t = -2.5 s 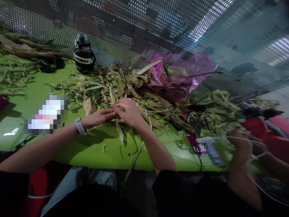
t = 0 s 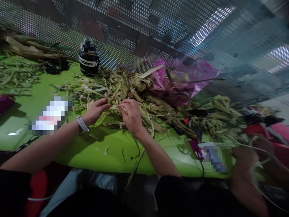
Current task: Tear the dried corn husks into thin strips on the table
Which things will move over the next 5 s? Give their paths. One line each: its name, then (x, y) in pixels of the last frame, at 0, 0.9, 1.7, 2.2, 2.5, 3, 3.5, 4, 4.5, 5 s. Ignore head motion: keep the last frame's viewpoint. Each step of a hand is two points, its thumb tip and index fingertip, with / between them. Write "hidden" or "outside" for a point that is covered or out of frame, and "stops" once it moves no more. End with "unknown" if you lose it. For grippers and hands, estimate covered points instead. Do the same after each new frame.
bunch of pale corn husk strips: (114, 107) (117, 107) (117, 107) (118, 106) (117, 106) (111, 99) (110, 102) (111, 106) (118, 106) (113, 104)
left hand: (113, 106)/(108, 107) (117, 109)/(115, 105) (115, 115)/(118, 110) (117, 110)/(111, 95) (117, 110)/(115, 107) (111, 102)/(108, 101) (109, 100)/(108, 99) (112, 106)/(109, 106) (117, 111)/(117, 110) (112, 103)/(111, 104)
right hand: (119, 107)/(118, 108) (120, 105)/(121, 106) (119, 107)/(119, 108) (118, 105)/(119, 108) (119, 104)/(120, 107) (115, 109)/(123, 96) (114, 112)/(112, 108) (114, 112)/(114, 113) (122, 104)/(123, 107) (125, 102)/(126, 97)

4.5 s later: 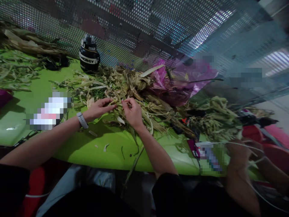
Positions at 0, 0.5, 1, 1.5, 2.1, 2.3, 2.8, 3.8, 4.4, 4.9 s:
bunch of pale corn husk strips: (118, 103) (114, 101) (115, 101) (115, 105) (116, 104) (117, 106) (120, 113) (118, 107) (119, 107) (116, 103)
left hand: (117, 108)/(117, 107) (112, 100)/(111, 101) (113, 104)/(107, 100) (116, 110)/(111, 107) (114, 110)/(112, 107) (114, 113)/(115, 107) (119, 123)/(118, 123) (119, 111)/(116, 111) (120, 110)/(111, 115) (117, 104)/(114, 107)
right hand: (122, 101)/(124, 104) (126, 99)/(126, 95) (119, 103)/(120, 102) (116, 105)/(118, 106) (116, 106)/(121, 101) (117, 105)/(118, 105) (118, 105)/(117, 107) (120, 103)/(122, 108) (123, 101)/(124, 105) (119, 105)/(120, 112)

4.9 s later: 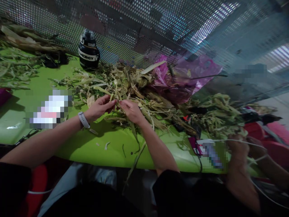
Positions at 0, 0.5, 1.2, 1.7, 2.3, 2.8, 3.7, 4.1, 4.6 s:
bunch of pale corn husk strips: (117, 101) (116, 102) (111, 100) (111, 103) (118, 114) (120, 115) (120, 108) (120, 105) (113, 99)
left hand: (118, 102)/(114, 105) (117, 102)/(112, 103) (116, 96)/(114, 102) (115, 101)/(110, 105) (124, 120)/(110, 122) unknown
right hand: (120, 103)/(120, 110) (120, 103)/(119, 107) (109, 112)/(109, 115) (107, 118)/(106, 119) (115, 105)/(114, 107) (120, 100)/(120, 104) (122, 100)/(126, 105) (133, 94)/(132, 97) (113, 106)/(115, 109)

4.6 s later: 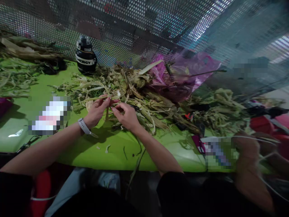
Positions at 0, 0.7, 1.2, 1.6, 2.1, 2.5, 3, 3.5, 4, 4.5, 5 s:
bunch of pale corn husk strips: (111, 102) (111, 101) (113, 106) (111, 104) (117, 111) (117, 113) (118, 105) (117, 106) (114, 101) (110, 100) (112, 102)
left hand: (113, 98)/(113, 100) (109, 96)/(108, 99) (117, 108)/(112, 107) (114, 105)/(106, 108) (120, 115)/(114, 121) (121, 119)/(115, 124) (116, 104)/(119, 107) (118, 108)/(114, 115) (113, 100)/(114, 103) (109, 96)/(109, 99) (113, 100)/(111, 101)
right hand: (111, 109)/(113, 111) (117, 101)/(116, 109) (115, 105)/(116, 115) (115, 105)/(118, 113) (120, 102)/(119, 106) (120, 99)/(117, 106) (126, 98)/(124, 97) (118, 105)/(118, 106) (124, 100)/(124, 103) (115, 106)/(117, 110) (110, 109)/(113, 117)

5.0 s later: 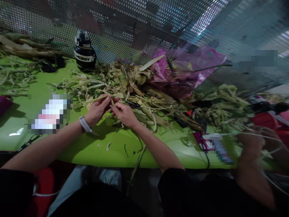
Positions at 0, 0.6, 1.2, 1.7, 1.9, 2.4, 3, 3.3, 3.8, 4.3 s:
bunch of pale corn husk strips: (112, 100) (116, 100) (117, 104) (117, 101) (114, 99) (110, 100) (114, 101) (116, 101) (111, 99) (112, 101)
left hand: (112, 98)/(111, 99) (113, 101)/(113, 102) (116, 105)/(115, 107) (117, 102)/(116, 103) (112, 96)/(111, 98) (108, 96)/(104, 91) (110, 103)/(112, 99) (116, 104)/(113, 99) (109, 100)/(106, 96) (114, 108)/(117, 103)
right hand: (110, 107)/(113, 115) (124, 96)/(124, 103) (122, 96)/(124, 102) (119, 98)/(120, 100) (123, 98)/(124, 97) (108, 108)/(108, 110) (118, 100)/(120, 102) (119, 99)/(121, 102) (114, 104)/(114, 103) (116, 103)/(117, 104)

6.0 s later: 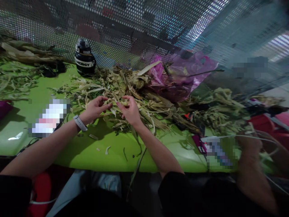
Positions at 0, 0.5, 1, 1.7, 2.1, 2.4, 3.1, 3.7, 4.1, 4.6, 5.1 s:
bunch of pale corn husk strips: (113, 104) (113, 105) (113, 106) (114, 105) (116, 107) (116, 109) (117, 115) (118, 109) (112, 104) (109, 103) (115, 108)
left hand: (113, 106)/(110, 103) (112, 105)/(110, 103) (112, 108)/(110, 103) (112, 109)/(111, 105) (114, 115)/(115, 110) (117, 114)/(118, 112) (119, 123)/(117, 122) (117, 109)/(117, 112) (115, 105)/(117, 107) (111, 100)/(111, 97) (116, 105)/(112, 114)
right hand: (117, 103)/(121, 99) (118, 104)/(116, 104) (114, 106)/(115, 110) (114, 107)/(120, 103) (115, 104)/(118, 107) (118, 102)/(120, 104) (118, 103)/(119, 108) (136, 94)/(134, 98) (109, 114)/(110, 113) (108, 121)/(113, 121) (119, 101)/(119, 113)

